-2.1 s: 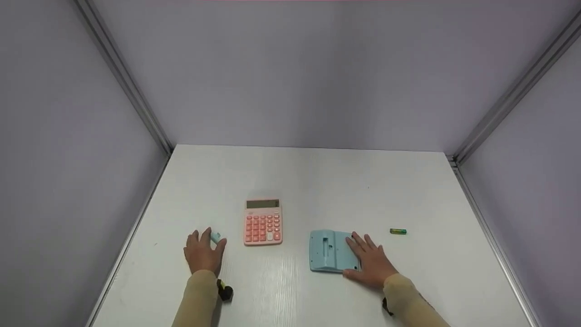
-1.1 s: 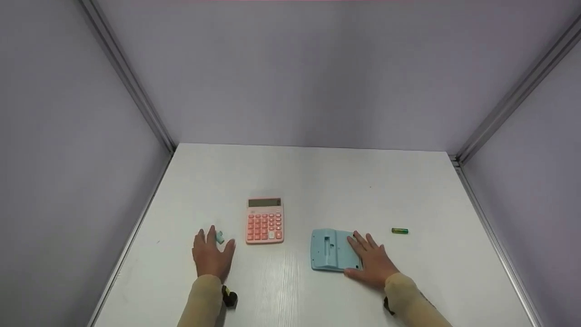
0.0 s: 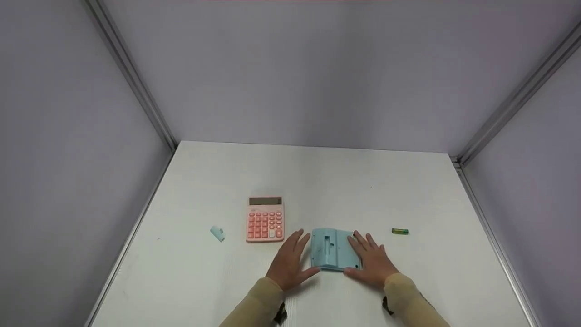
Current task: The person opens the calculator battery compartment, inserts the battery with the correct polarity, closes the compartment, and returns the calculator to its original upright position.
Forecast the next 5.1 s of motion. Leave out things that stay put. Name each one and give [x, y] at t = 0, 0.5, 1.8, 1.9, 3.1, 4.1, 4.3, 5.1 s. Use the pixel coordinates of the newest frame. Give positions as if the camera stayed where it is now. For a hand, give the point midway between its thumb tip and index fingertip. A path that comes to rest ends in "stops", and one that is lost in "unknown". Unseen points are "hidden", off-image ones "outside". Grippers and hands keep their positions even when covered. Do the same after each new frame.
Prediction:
left hand: [312, 251] [322, 252] stops

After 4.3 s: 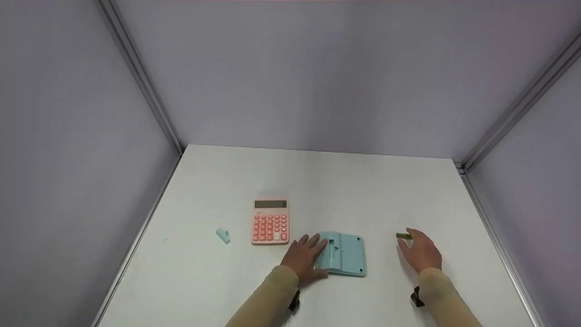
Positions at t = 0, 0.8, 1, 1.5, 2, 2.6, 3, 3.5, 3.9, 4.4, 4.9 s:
green and yellow battery: [404, 236] [404, 238] [403, 239] [402, 238] [394, 240] [387, 240] [385, 240] [384, 235] [383, 234] [379, 235] [366, 239]
right hand: [402, 235] [403, 239] [403, 239] [402, 240] [393, 242] [383, 241] [382, 241] [381, 233] [379, 236] [372, 233] [360, 236]

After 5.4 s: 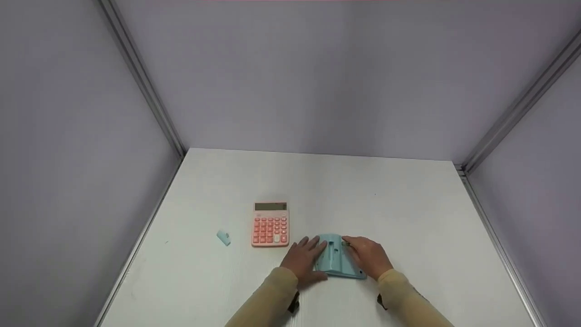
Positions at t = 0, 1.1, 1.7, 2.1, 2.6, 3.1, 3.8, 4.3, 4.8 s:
green and yellow battery: [348, 244] [339, 247] [334, 252] stops
right hand: [344, 243] [336, 247] [331, 251] [327, 256] [326, 259] [326, 259] [327, 256] [328, 254] [331, 252]

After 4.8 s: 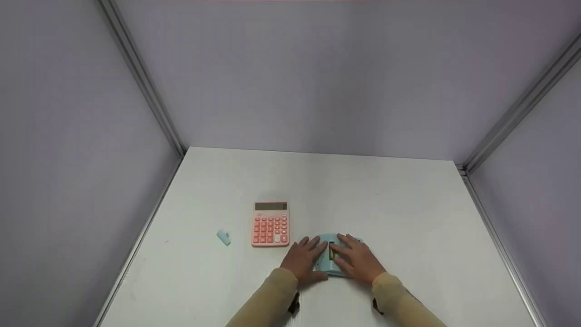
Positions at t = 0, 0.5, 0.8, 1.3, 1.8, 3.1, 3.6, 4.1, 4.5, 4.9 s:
right hand: [332, 252] [330, 251] [330, 251] [330, 251] [330, 250] [329, 250] [328, 250] [328, 250] [338, 255] [343, 257]

